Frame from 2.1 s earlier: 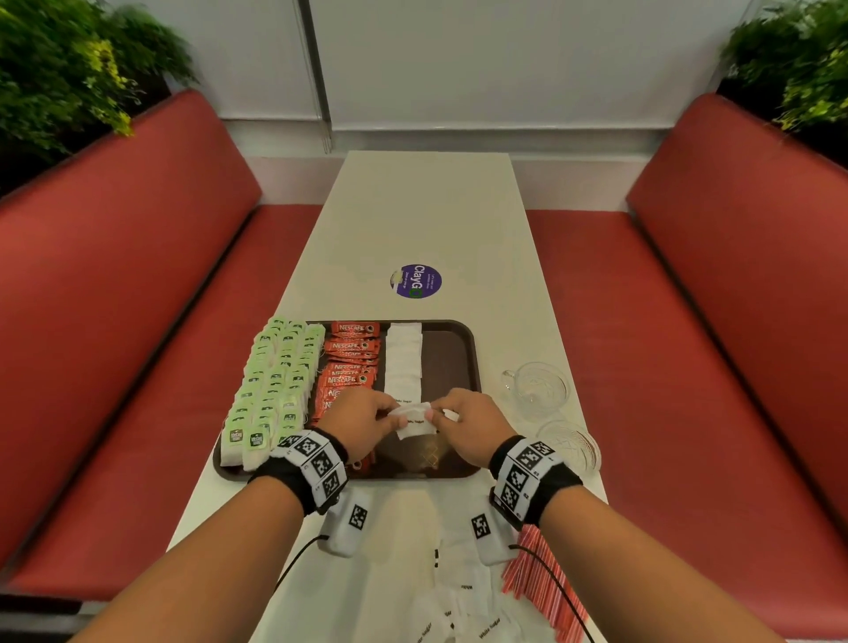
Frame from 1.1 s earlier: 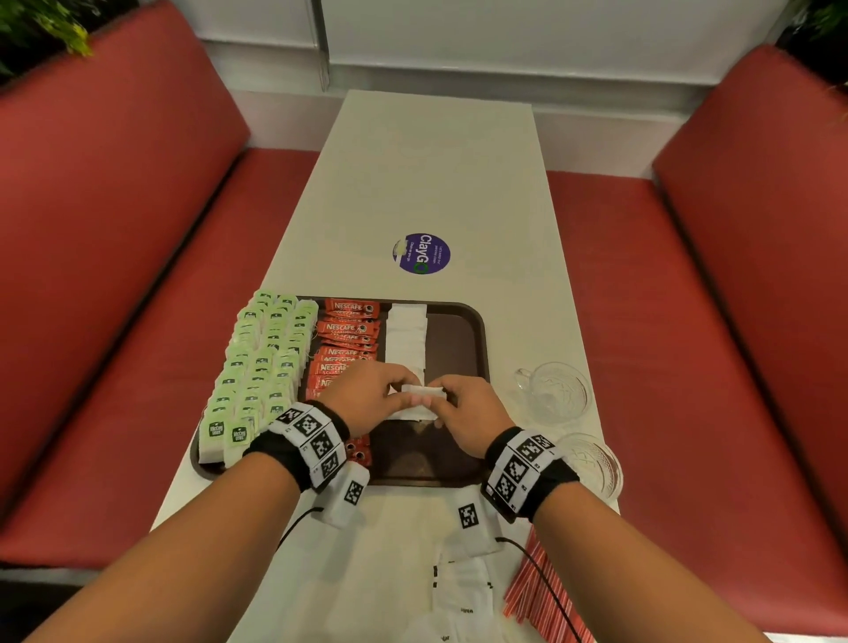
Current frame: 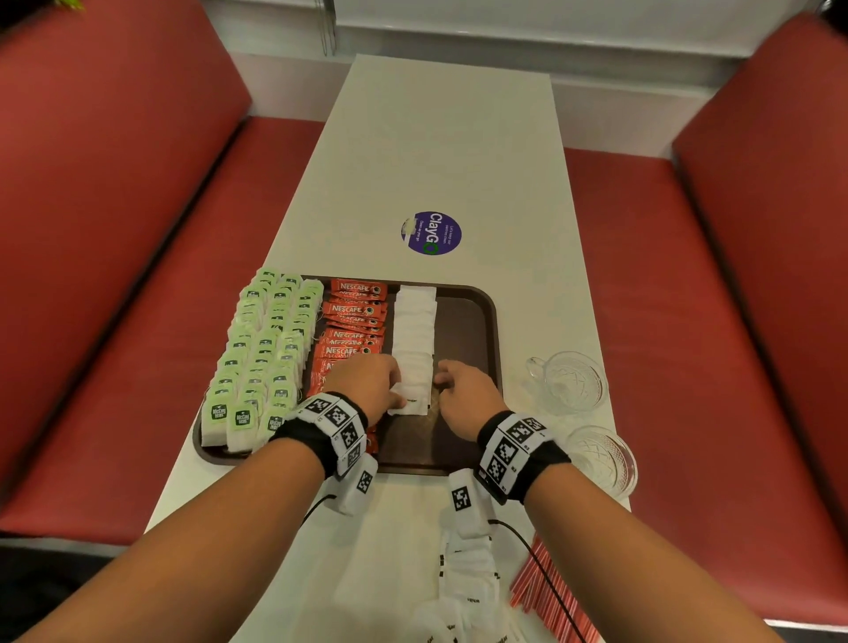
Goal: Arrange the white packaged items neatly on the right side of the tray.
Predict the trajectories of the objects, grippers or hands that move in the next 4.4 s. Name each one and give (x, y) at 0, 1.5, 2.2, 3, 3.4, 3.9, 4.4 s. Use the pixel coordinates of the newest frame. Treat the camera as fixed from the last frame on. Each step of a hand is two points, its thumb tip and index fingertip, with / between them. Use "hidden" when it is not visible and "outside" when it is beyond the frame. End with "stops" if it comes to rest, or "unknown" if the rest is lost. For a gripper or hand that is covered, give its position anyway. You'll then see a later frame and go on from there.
white sugar packet: hidden (475, 598) (432, 516) (402, 447) (411, 408) (416, 408) hidden
white sugar packet: hidden hidden hidden hidden (453, 468) (435, 443) (435, 415)
left hand: (406, 399)/(396, 381) (470, 637)/(480, 579) (437, 533)/(442, 501) (397, 444)/(402, 437) (400, 402)/(391, 392) (405, 385)/(389, 381) (421, 423)/(420, 422)
right hand: (447, 393)/(438, 366) outside (450, 602)/(451, 540) (428, 520)/(443, 528) (455, 473)/(473, 483) (437, 459)/(447, 462) (424, 430)/(433, 391)

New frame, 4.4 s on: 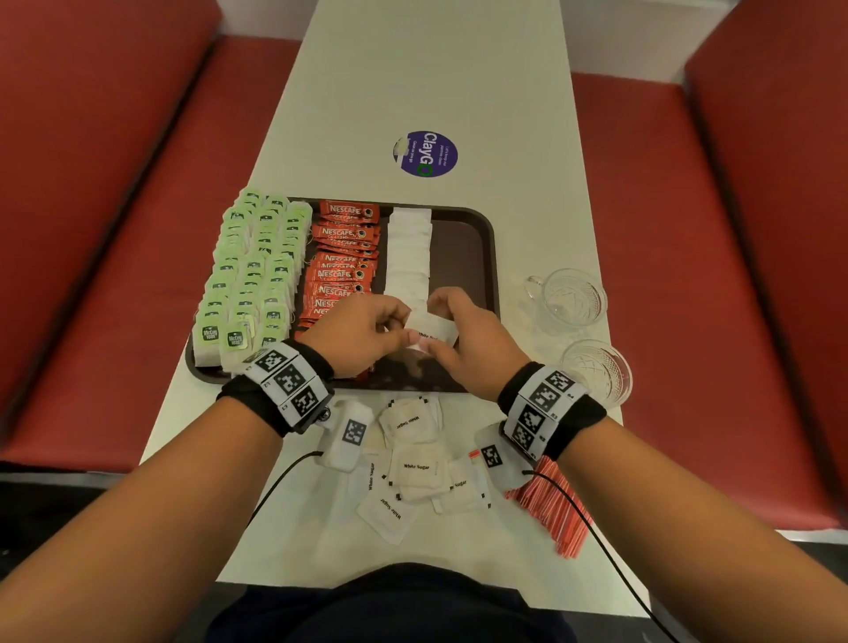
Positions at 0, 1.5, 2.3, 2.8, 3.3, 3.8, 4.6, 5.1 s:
white sugar packet: (432, 329) (409, 335) (409, 335) (409, 335) hidden hidden hidden hidden
white sugar packet: (409, 422) (416, 420) (376, 385) (392, 332) (406, 339) (403, 342) hidden hidden
white sugar packet: hidden hidden hidden (418, 402) (453, 373) (432, 342) (409, 355) (405, 341)
left hand: (418, 337)/(416, 335) (419, 429)/(410, 402) (369, 390)/(364, 390) (385, 331)/(385, 326) (401, 340)/(377, 351) (407, 318)/(382, 314) (399, 353)/(383, 332) (400, 353)/(390, 326)
right hand: (420, 344)/(429, 306) (434, 415)/(430, 398) (412, 427)/(408, 412) (438, 399)/(436, 402) (464, 360)/(439, 354) (473, 342)/(458, 346) (427, 354)/(449, 364) (413, 345)/(432, 346)

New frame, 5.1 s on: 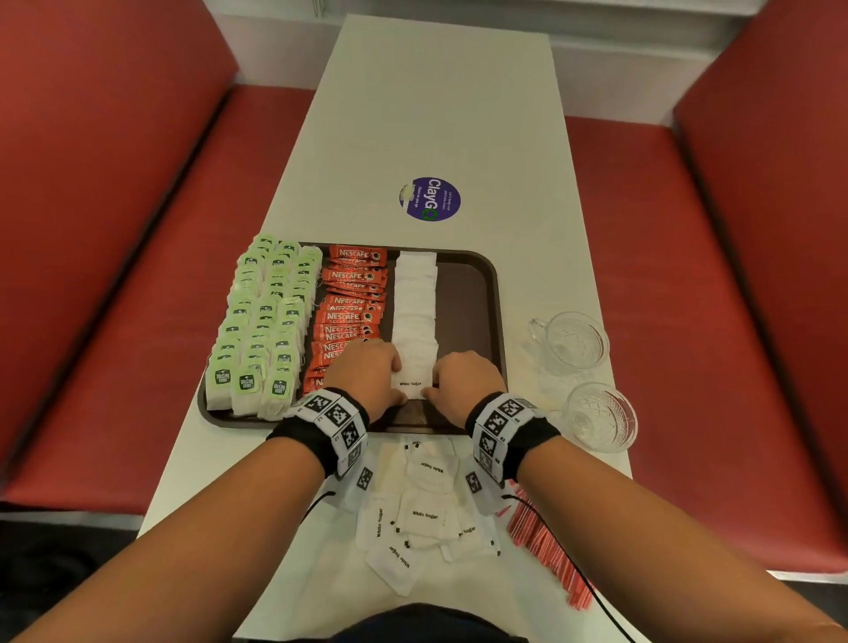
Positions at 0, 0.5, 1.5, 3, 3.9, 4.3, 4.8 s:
white sugar packet: (432, 468) (432, 468) (383, 456) (416, 394) (418, 407) hidden hidden
white sugar packet: hidden hidden (423, 459) (459, 389) (420, 387) (413, 404) (415, 391)
left hand: (408, 395)/(398, 368) (423, 449)/(422, 431) (382, 462)/(393, 462) (410, 387)/(399, 373) (411, 387)/(415, 374) (411, 408)/(397, 374) (417, 397)/(401, 377)
right hand: (420, 386)/(439, 388) (448, 438)/(456, 432) (432, 471)/(434, 454) (457, 374)/(454, 377) (445, 381)/(443, 387) (450, 400)/(445, 413) (445, 398)/(444, 398)

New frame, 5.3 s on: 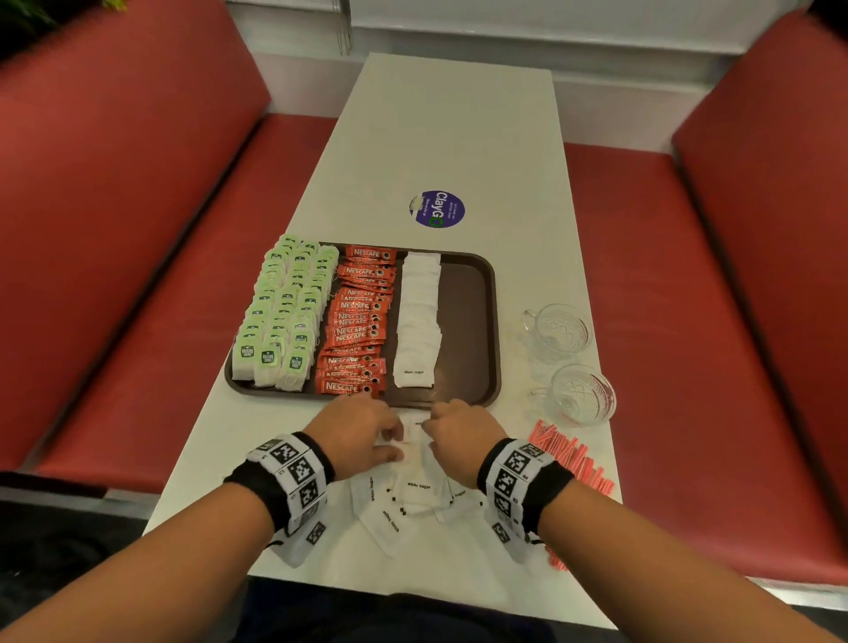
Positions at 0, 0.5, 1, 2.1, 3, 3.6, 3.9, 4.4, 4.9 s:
white sugar packet: (416, 427) hidden hidden (456, 362) (439, 364) (419, 384) (422, 377) stops
white sugar packet: (419, 487) (418, 487) (410, 476) (410, 381) (413, 376) hidden hidden hidden hidden
left hand: (407, 452)/(401, 438) (418, 503)/(411, 472) (407, 489)/(410, 459) (406, 371)/(403, 367) (432, 392)/(427, 369) (412, 382)/(405, 370) (419, 373)/(400, 354) (392, 409)/(382, 402) (371, 497)/(377, 455)
right hand: (437, 439)/(431, 431) (441, 450)/(443, 441) (448, 446)/(448, 431) (453, 366)/(453, 358) (452, 353)/(455, 361) (448, 383)/(436, 381) (447, 387)/(440, 382) (418, 454)/(426, 426) (428, 498)/(434, 464)

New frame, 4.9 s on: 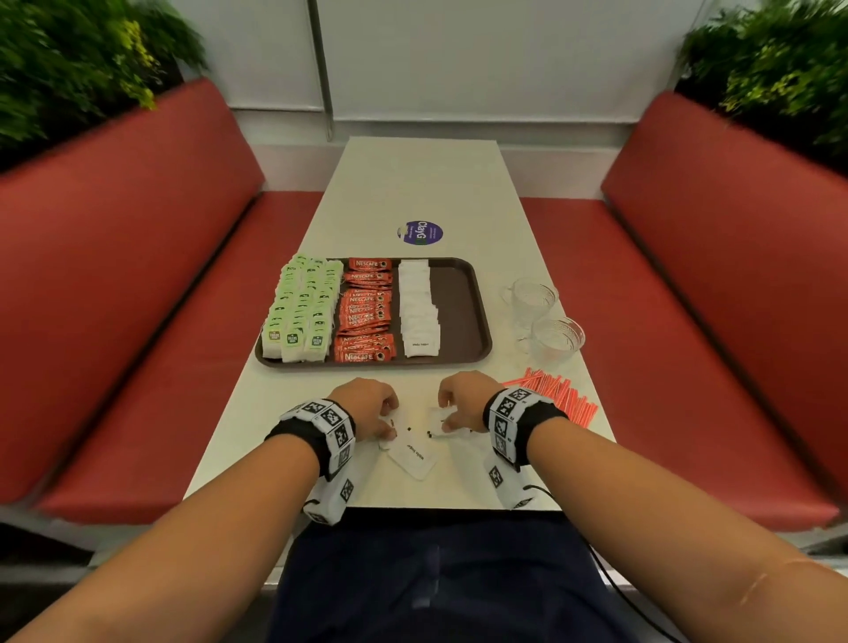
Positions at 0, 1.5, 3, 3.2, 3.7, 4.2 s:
white sugar packet: (444, 422) (449, 328) (429, 311) (424, 314) (424, 347) (422, 347)
white sugar packet: (390, 427) (414, 321) hidden hidden hidden hidden
left hand: (394, 435)/(395, 405) (413, 329)/(413, 320) (432, 319)/(436, 302) (422, 323)/(424, 317) (420, 343)/(408, 327) (419, 317)/(400, 314)
right hand: (444, 428)/(445, 405) (435, 331)/(436, 332) (430, 317)/(435, 308) (435, 322)/(437, 309) (444, 342)/(445, 346) (433, 321)/(439, 332)

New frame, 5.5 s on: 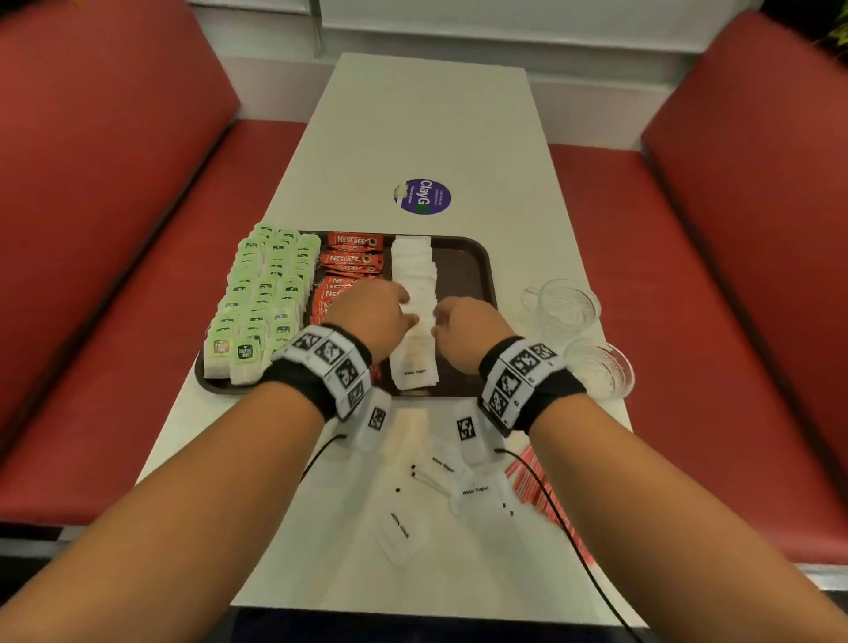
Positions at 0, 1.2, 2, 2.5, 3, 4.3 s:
white sugar packet: hidden (434, 442) (425, 372) hidden hidden hidden
white sugar packet: hidden (472, 475) (473, 391) (445, 368) (420, 370) (423, 376)
white sugar packet: hidden (427, 467) (427, 467) (427, 467) (424, 469) (446, 430)
left hand: (416, 313)/(403, 303) (433, 452)/(421, 434) (418, 370)/(407, 364) (438, 385)/(438, 357) (414, 371)/(406, 365) (401, 548)/(425, 498)
right hand: (436, 325)/(436, 317) (473, 476)/(480, 442) (484, 395)/(484, 389) (455, 369)/(453, 365) (428, 458)/(438, 426) (454, 431)/(452, 416)

